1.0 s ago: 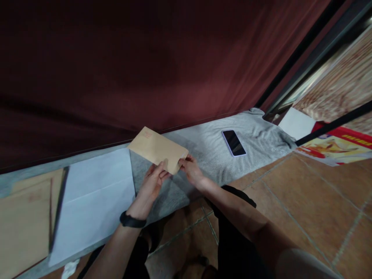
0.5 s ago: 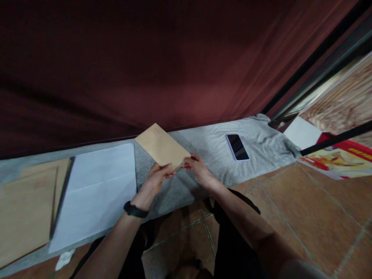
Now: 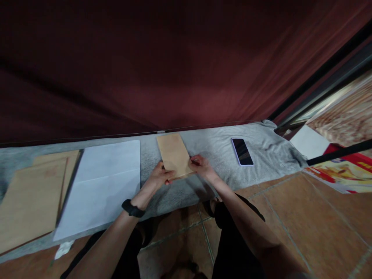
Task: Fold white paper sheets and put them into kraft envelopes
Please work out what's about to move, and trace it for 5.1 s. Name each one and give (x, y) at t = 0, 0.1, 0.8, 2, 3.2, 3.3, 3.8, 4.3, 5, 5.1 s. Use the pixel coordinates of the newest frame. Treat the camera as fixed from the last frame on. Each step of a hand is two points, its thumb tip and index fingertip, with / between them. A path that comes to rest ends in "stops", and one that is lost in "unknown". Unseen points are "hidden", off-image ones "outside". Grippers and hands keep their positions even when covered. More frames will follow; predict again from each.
kraft envelope: (174, 154) (174, 157) (174, 159) (174, 159) (174, 159) (174, 159) (174, 159) (174, 158) (176, 160) (173, 164)
left hand: (179, 173)/(170, 166) (179, 175)/(170, 168) (182, 153)/(183, 144) (176, 180)/(180, 171) (177, 199)/(172, 182) (177, 199)/(171, 182) (175, 197)/(172, 182) unknown
right hand: (190, 164)/(189, 162) (189, 165)/(186, 159) (178, 177)/(177, 165) (188, 173)/(182, 170) (191, 188)/(188, 172) (191, 188)/(188, 172) (183, 194)/(180, 179) (184, 184)/(180, 175) (200, 169)/(199, 171) (197, 172)/(197, 173)

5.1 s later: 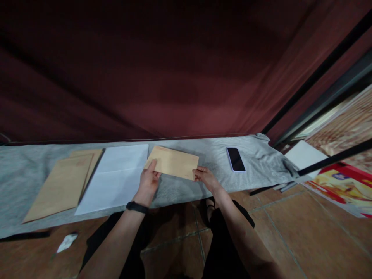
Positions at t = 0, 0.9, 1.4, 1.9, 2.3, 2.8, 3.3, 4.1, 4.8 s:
left hand: (156, 161)/(156, 161) (161, 155)/(157, 157) (184, 176)/(180, 170) (181, 169)/(180, 163) (189, 160)/(189, 151) (187, 164)/(190, 155) (190, 183)/(193, 172) (190, 201)/(188, 187) (191, 199)/(192, 183)
right hand: (193, 171)/(193, 173) (195, 173)/(198, 171) (195, 172)/(197, 170) (193, 179)/(191, 175) (191, 178)/(190, 181) (191, 178)/(190, 181) (193, 179)/(190, 180) (178, 181)/(173, 176) (176, 157)/(175, 149)

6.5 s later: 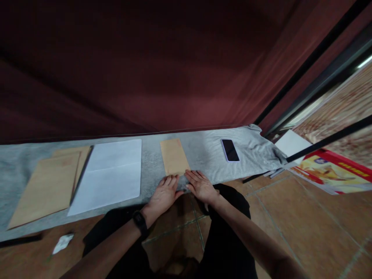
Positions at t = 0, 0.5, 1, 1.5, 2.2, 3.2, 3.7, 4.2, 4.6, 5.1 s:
kraft envelope: (174, 157) (175, 156) (168, 144) (175, 159) (177, 158) (177, 158) (177, 160) (178, 159) (178, 150) (203, 150)
left hand: (181, 190)/(181, 178) (179, 176)/(179, 174) (172, 162)/(172, 162) (178, 174)/(176, 178) (188, 167)/(189, 159) (186, 180)/(188, 169) (174, 184)/(170, 172) (176, 173)/(167, 167) (181, 167)/(176, 157) (185, 171)/(187, 168)
right hand: (187, 187)/(184, 176) (192, 174)/(187, 170) (188, 167)/(184, 168) (183, 173)/(184, 174) (190, 174)/(188, 171) (191, 174)/(188, 171) (191, 174)/(189, 171) (190, 169)/(192, 169) (186, 176)/(186, 163) (204, 161)/(206, 165)

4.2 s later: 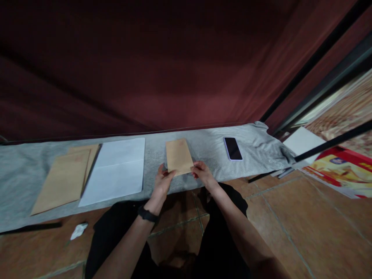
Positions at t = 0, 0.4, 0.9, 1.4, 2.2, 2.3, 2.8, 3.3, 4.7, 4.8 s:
kraft envelope: (179, 157) (179, 148) (204, 149) stops
left hand: (176, 171)/(168, 164) (181, 165)/(176, 155) (185, 169)/(187, 166) (173, 174)/(176, 173) (164, 178)/(167, 176) (162, 178)/(165, 176) (146, 176)/(142, 166) (140, 169)/(131, 162) (119, 166)/(113, 169) (116, 165)/(111, 170)
right hand: (190, 167)/(193, 167) (186, 174)/(186, 161) (204, 159)/(206, 163) (205, 161)/(208, 163) (209, 164)/(206, 167) (210, 165)/(208, 169) (203, 168)/(202, 162) (151, 161)/(152, 164) (144, 163)/(145, 164) (143, 162)/(142, 164)

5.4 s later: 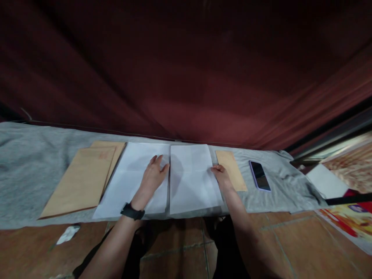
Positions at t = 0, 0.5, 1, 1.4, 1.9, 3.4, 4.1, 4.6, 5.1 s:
left hand: (167, 165)/(163, 156) (177, 174)/(179, 162) (178, 171)/(179, 162) (180, 171)/(180, 164) (180, 172)/(180, 164) (205, 159)/(203, 151) (201, 183)/(201, 171) (196, 205)/(195, 188) (188, 211)/(184, 192)
right hand: (210, 167)/(213, 169) (222, 170)/(222, 166) (233, 171)/(236, 170) (239, 170)/(241, 168) (195, 175)/(195, 164) (204, 170)/(207, 161) (203, 171)/(202, 162) (196, 186)/(196, 173) (207, 190)/(207, 177)

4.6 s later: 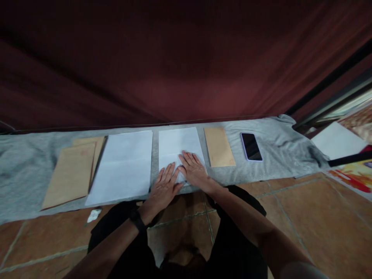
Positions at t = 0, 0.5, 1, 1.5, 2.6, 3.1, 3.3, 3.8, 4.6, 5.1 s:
white paper sheet: (181, 156) (181, 156) (181, 156) (181, 156) (178, 153) (178, 150) (178, 149) stops
left hand: (181, 184)/(179, 169) (173, 190)/(169, 175) (183, 174)/(183, 161) (179, 187)/(180, 172) (159, 170)/(158, 171) (159, 156)/(158, 161) (159, 153)/(159, 157) (160, 148)/(158, 151) (159, 147)/(159, 149) (160, 147)/(158, 147)
right hand: (180, 167)/(180, 155) (192, 170)/(192, 157) (183, 154)/(182, 145) (190, 146)/(194, 137) (200, 162)/(205, 170) (199, 152)/(200, 152) (198, 150)/(200, 148) (197, 145)/(200, 141) (196, 141)/(199, 138) (183, 143)/(185, 136)

